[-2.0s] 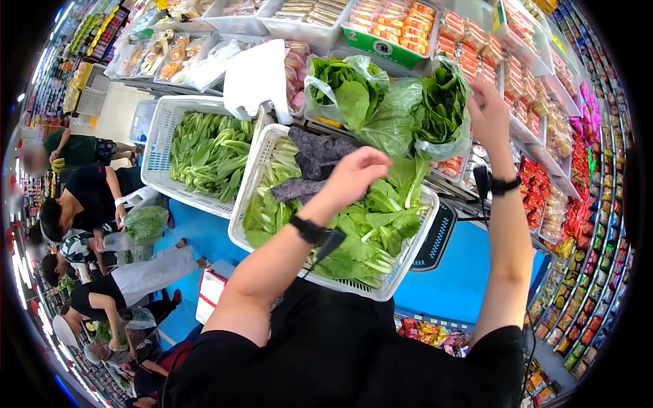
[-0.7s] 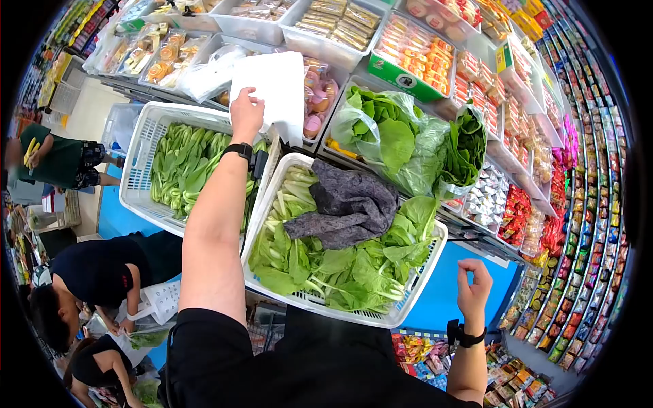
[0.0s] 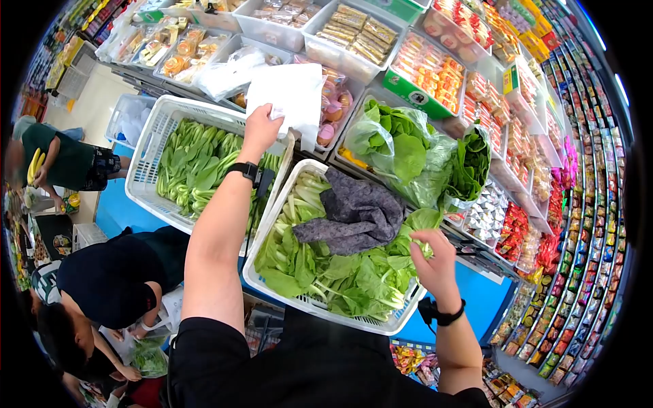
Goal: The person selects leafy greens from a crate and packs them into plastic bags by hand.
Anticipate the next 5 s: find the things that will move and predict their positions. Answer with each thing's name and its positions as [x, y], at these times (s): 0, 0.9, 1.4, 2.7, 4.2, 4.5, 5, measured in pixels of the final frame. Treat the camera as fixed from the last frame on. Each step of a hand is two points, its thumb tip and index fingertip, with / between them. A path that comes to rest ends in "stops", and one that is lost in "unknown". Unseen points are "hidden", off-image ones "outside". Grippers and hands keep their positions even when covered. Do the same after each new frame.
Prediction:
clear plastic bag: hidden [289, 113] [280, 173] [417, 307] [422, 379] [425, 378] [430, 387]
left hand: [283, 116]/[276, 112] [256, 127]/[256, 121] [287, 129]/[288, 114] [377, 289]/[369, 279] [371, 393]/[370, 389] [390, 394]/[373, 391] [401, 397]/[406, 394]
right hand: [413, 242]/[415, 234] [307, 150]/[308, 143] [309, 174]/[300, 171] [453, 292]/[444, 290] [465, 360]/[475, 355] [459, 368]/[461, 347] [455, 367]/[457, 364]

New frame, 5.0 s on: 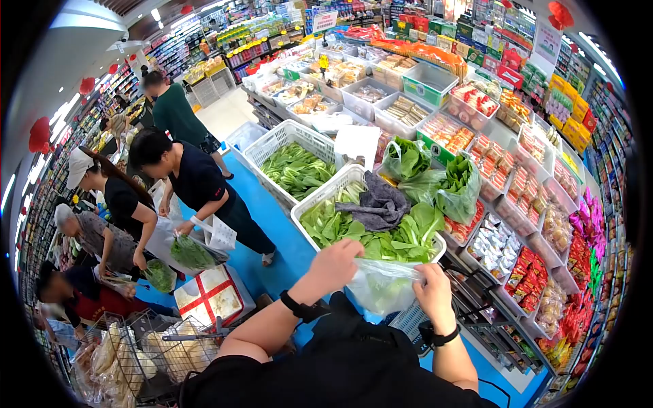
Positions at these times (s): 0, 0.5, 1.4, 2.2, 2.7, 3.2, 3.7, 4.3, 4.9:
clear plastic bag: [386, 285] [413, 221] [371, 265] [372, 289] [373, 216] [357, 201] [353, 186] [346, 163] [346, 160]
large bok choy head: hidden hidden hidden hidden [362, 280] [362, 280] [363, 281] [402, 226] [412, 198]
left hand: [353, 262]/[358, 251] [317, 248]/[300, 247] [316, 255]/[320, 251] [334, 270]/[329, 266] [338, 223]/[338, 217] [335, 186]/[338, 177] [332, 165]/[334, 155] [322, 153]/[323, 141] [331, 165]/[333, 160]
right hand: [418, 280]/[418, 268] [497, 292]/[502, 292] [420, 274]/[420, 274] [422, 284]/[424, 284] [406, 247]/[409, 241] [388, 284]/[392, 277] [392, 285]/[397, 275] [414, 245]/[416, 251] [407, 221]/[401, 221]

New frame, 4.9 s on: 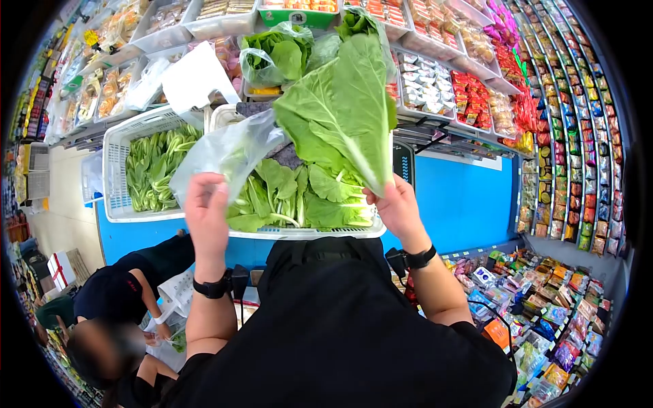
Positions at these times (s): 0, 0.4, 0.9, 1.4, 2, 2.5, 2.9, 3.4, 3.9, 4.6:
clear plastic bag: [227, 155] [233, 209] [389, 206] [258, 169] [254, 172] [295, 174] [286, 195] [258, 221] [293, 237] [290, 196]
large bok choy head: [345, 117] [261, 128] [292, 142] [354, 182] [362, 161] [407, 165] [352, 175] [315, 160] [330, 155] [310, 166]
left hand: [215, 186]/[210, 174] [301, 193]/[297, 164] [304, 238]/[311, 193] [292, 196]/[292, 167] [302, 206]/[293, 170] [235, 183]/[252, 152] [274, 214]/[281, 167] [288, 216]/[312, 181] [390, 287]/[406, 259] [284, 223]/[309, 226]
right hand: [388, 178]/[370, 173] [312, 211]/[314, 174] [322, 215]/[328, 188] [410, 189]/[369, 162] [392, 171]/[365, 158] [414, 180]/[413, 160] [368, 197]/[363, 168] [325, 177]/[306, 172] [318, 206]/[306, 208] [330, 189]/[333, 161]

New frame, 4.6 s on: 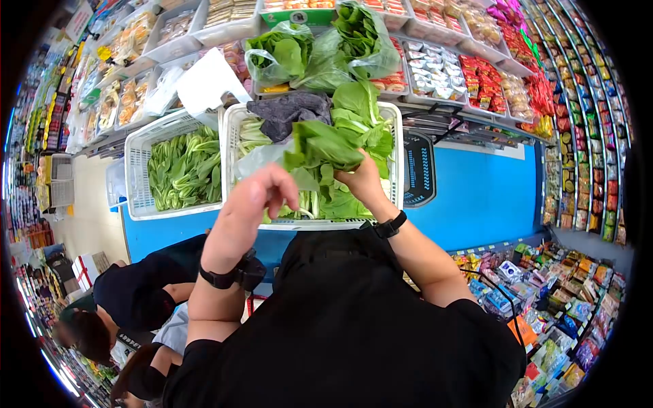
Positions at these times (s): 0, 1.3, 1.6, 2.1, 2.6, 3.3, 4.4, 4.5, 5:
clear plastic bag: [265, 163] [217, 189] [210, 201] [257, 195] [253, 184] [254, 194] [266, 184] stops
large bok choy head: [318, 155] [278, 172] [286, 195] [299, 200] [284, 184] [303, 182] [299, 164] [305, 163] [302, 169]
left hand: [253, 183]/[291, 196] [213, 175]/[244, 194] [205, 190]/[242, 208] [209, 198]/[248, 212] [208, 179]/[233, 193] [197, 169]/[217, 180] [210, 171]/[225, 180] [219, 169]/[232, 177] [237, 185]/[245, 185]
right hand: [335, 175]/[336, 147] [328, 171]/[322, 170] [303, 173]/[298, 177] [301, 205]/[293, 194] [312, 166]/[311, 169] [334, 180]/[328, 172] [338, 159]/[340, 153] [347, 152]/[348, 144] [337, 170]/[333, 165]

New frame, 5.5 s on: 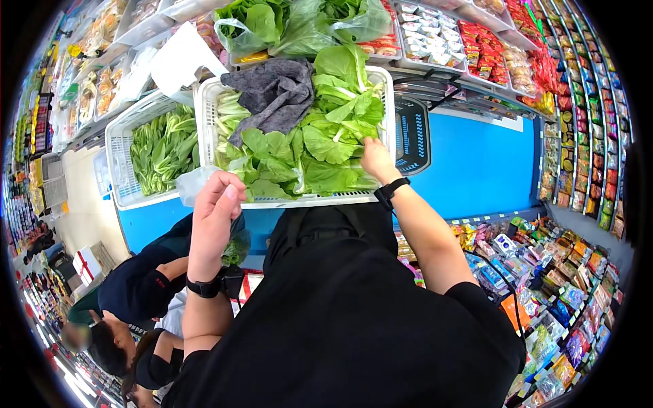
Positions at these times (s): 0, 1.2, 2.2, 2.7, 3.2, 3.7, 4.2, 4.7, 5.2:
clear plastic bag: [209, 182] [205, 186] [207, 192] [208, 197] [204, 193] [210, 195] [213, 191] [232, 191] [232, 203]
large bok choy head: [267, 163] [256, 157] [253, 150] [251, 146] [233, 156] [234, 162] [250, 160] [240, 167] hidden
leafy bok choy head: [339, 135] [300, 105] [238, 120] [326, 113] [315, 127] [320, 119] [355, 133] [339, 135] [263, 144]
left hand: [232, 185]/[240, 185] [269, 175]/[272, 174] [280, 173]/[279, 154] [294, 183]/[273, 157] [274, 174]/[270, 160] [290, 190]/[284, 164] [274, 191]/[267, 176] [194, 195]/[207, 175] [190, 199]/[214, 188]
right hand: [368, 150]/[366, 141] [368, 156]/[334, 163] [305, 165]/[301, 135] [303, 173]/[286, 153] [299, 182]/[287, 166] [341, 173]/[321, 142] [347, 151]/[343, 117] [326, 153]/[326, 126] [262, 177]/[260, 156]

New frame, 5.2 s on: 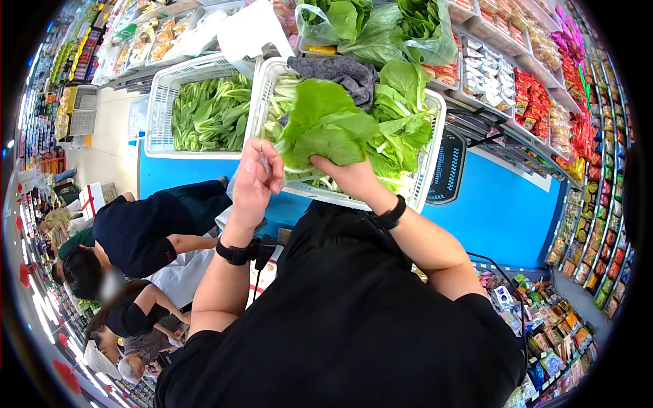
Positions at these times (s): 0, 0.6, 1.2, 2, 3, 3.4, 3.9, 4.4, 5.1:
clear plastic bag: [286, 171] [269, 169] [268, 165] [277, 177] [294, 169] [312, 157] [309, 160] [302, 157] [277, 162]
leafy bok choy head: [326, 128] [334, 134] [335, 142] [323, 147] [321, 146] [343, 136] [336, 140] [328, 143] hidden
slender bok choy head: hidden hidden hidden hidden [374, 179] [374, 176] [384, 165] [409, 124] [322, 85]
left hand: [247, 154]/[270, 152] [286, 183]/[303, 178] [308, 172]/[321, 171] [338, 189]/[348, 191] [244, 147]/[276, 153] [251, 139]/[280, 148] [251, 134]/[277, 145] [258, 138]/[280, 149] [344, 153]/[349, 147]
right hand: [315, 158]/[318, 138] [314, 164]/[323, 145] [318, 166]/[323, 150] [310, 165]/[308, 164] [406, 168]/[406, 165] [403, 179]/[404, 175] [414, 172]/[418, 160] [442, 146]/[449, 135] [358, 156]/[369, 140]

